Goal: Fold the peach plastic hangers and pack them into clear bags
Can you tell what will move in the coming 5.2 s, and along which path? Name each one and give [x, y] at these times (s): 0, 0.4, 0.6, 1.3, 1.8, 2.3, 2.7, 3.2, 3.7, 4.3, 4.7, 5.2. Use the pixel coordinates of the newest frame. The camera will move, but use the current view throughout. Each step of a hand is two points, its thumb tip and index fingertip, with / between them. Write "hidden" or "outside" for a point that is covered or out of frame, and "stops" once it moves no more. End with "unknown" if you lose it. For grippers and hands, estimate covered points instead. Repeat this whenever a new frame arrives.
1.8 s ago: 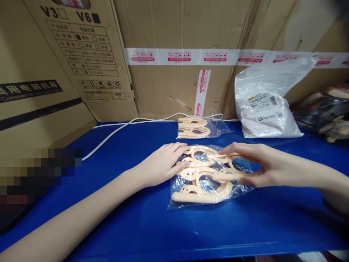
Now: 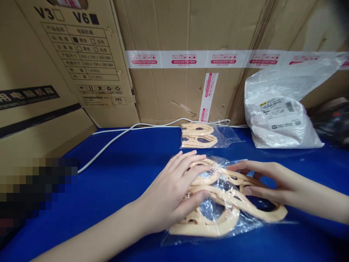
clear plastic bag: [218, 204] [220, 204] [222, 206] [232, 207] [231, 206] [229, 205] [224, 203] [224, 203] [223, 203] [231, 207] [231, 208] [222, 207]
peach folding hanger: [248, 195] [278, 216] [285, 220] [258, 207] [229, 197] [215, 202] [212, 202] [213, 201] [210, 197] hidden hidden hidden
bunch of folded peach hangers: [203, 202] [206, 200] [207, 201] [210, 206] [210, 204] [208, 204] [205, 200] [205, 200] [204, 200] [205, 201] [203, 200] [202, 197]
left hand: [209, 195]/[213, 172] [235, 261]/[238, 201] [235, 261]/[235, 202] [228, 228]/[231, 185] [229, 252]/[225, 187] [229, 250]/[229, 189] [217, 208]/[207, 172] [221, 224]/[210, 174] [221, 226]/[214, 177] outside/[229, 188] outside/[242, 215] outside/[250, 230]
right hand: [245, 191]/[227, 170] [246, 195]/[236, 190] [249, 197]/[238, 191] [252, 187]/[226, 161] [269, 223]/[236, 176] [244, 210]/[230, 195] [247, 235]/[223, 195] [247, 224]/[226, 212] [240, 209]/[225, 200] [246, 173]/[242, 155] [245, 172]/[233, 152] [250, 201]/[223, 165]

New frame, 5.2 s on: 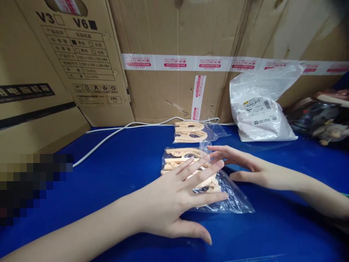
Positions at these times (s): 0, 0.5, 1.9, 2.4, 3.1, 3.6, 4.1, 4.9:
clear plastic bag: [206, 182] [200, 178] [196, 174] [195, 175] [194, 174] [194, 174] [192, 173] [194, 179]
bunch of folded peach hangers: [190, 176] [189, 174] [186, 171] [187, 171] [187, 170] [187, 170] [186, 170] [186, 173]
left hand: [212, 251]/[228, 197] [216, 238]/[225, 189] [217, 235]/[221, 189] [212, 215]/[215, 187] [208, 203]/[211, 198] [207, 201]/[220, 195] [202, 193]/[202, 196] [209, 213]/[209, 211]
right hand: [229, 176]/[208, 149] [219, 192]/[201, 156] [202, 166]/[189, 152] [205, 158]/[198, 158] [204, 163]/[194, 159] [203, 162]/[194, 158] [203, 163]/[191, 156] [201, 154]/[204, 156]

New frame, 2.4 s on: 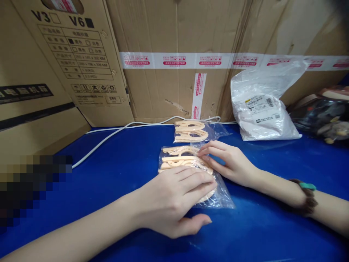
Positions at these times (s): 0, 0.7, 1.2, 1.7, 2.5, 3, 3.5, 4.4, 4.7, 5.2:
clear plastic bag: [195, 176] [195, 175] [194, 175] [192, 174] [194, 180] [206, 155] [242, 143] [264, 120] [241, 123] [210, 128]
clear plastic bag: [199, 132] [199, 132] [199, 132] [199, 132] [199, 132] [199, 132] [199, 132] [193, 131] [188, 133] [178, 133]
bunch of folded peach hangers: [187, 172] [187, 171] [188, 171] [186, 171] [186, 175] [198, 148] [234, 139] [258, 117] [236, 121] [206, 127]
bunch of folded peach hangers: [191, 132] [191, 132] [191, 132] [191, 132] [191, 132] [191, 132] [191, 132] [185, 131] [185, 130] [177, 132]
left hand: [213, 219]/[216, 189] [208, 206]/[212, 200] [208, 204]/[221, 197] [203, 196]/[203, 199] [210, 217]/[210, 214] [235, 196]/[227, 192] [295, 183]/[278, 182] [211, 129]/[205, 117] [202, 138]/[197, 125] [174, 124]/[179, 126]
right hand: [206, 159]/[198, 158] [204, 163]/[194, 159] [203, 163]/[194, 159] [203, 164]/[191, 156] [201, 155]/[205, 156] [218, 135]/[215, 118] unknown

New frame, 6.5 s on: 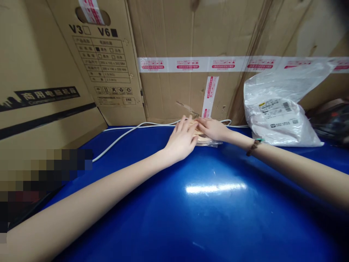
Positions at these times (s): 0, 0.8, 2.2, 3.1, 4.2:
clear plastic bag: [200, 130] [209, 131] [209, 131] [208, 129] [205, 158]
bunch of folded peach hangers: [194, 128] [200, 129] [200, 129] [200, 129] [202, 157]
left hand: [197, 137]/[197, 124] [208, 176]/[204, 153] [204, 176]/[199, 157] [187, 129]/[185, 125] [192, 155]/[180, 131]
right hand: [196, 125]/[194, 122] [205, 167]/[200, 151] [206, 168]/[199, 159] [229, 124]/[219, 120] [216, 159]/[209, 138]

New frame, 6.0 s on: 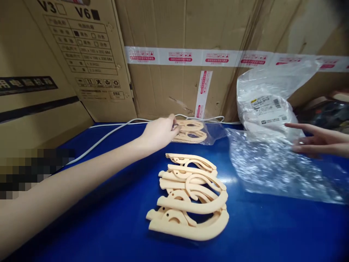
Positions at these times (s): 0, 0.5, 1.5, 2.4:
clear plastic bag: [281, 166] [309, 169] [300, 166] [300, 166]
clear plastic bag: [198, 132] [202, 132] [195, 135] [175, 182]
bunch of folded peach hangers: [190, 132] [193, 132] [191, 134] [179, 178]
left hand: [182, 128]/[176, 126] [183, 130]/[179, 130] [179, 133]/[177, 123] [156, 166]/[151, 145]
right hand: [290, 139]/[281, 126] [280, 167]/[268, 146] [206, 129]/[205, 134] [194, 155]/[186, 149]

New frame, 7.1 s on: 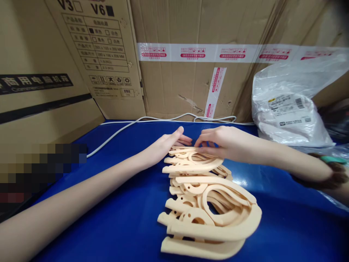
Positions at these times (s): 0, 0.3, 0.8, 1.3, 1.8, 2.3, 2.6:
peach folding hanger: [195, 159] [194, 156] [200, 143] [207, 120] [262, 118] [250, 108] [208, 96]
small curved peach plastic piece: hidden hidden hidden [190, 117] [194, 109] [178, 128] [179, 129]
left hand: [186, 127]/[194, 143] [176, 119]/[186, 136] [186, 112]/[191, 128] [185, 101]/[186, 109] [196, 103]/[193, 111] [190, 110]/[187, 116] [202, 97]/[205, 102]
right hand: [199, 150]/[197, 149] [199, 146]/[196, 146] [195, 125]/[191, 125] [204, 100]/[201, 99] [209, 97]/[210, 107] [245, 73]/[242, 71] [225, 92]/[231, 85]

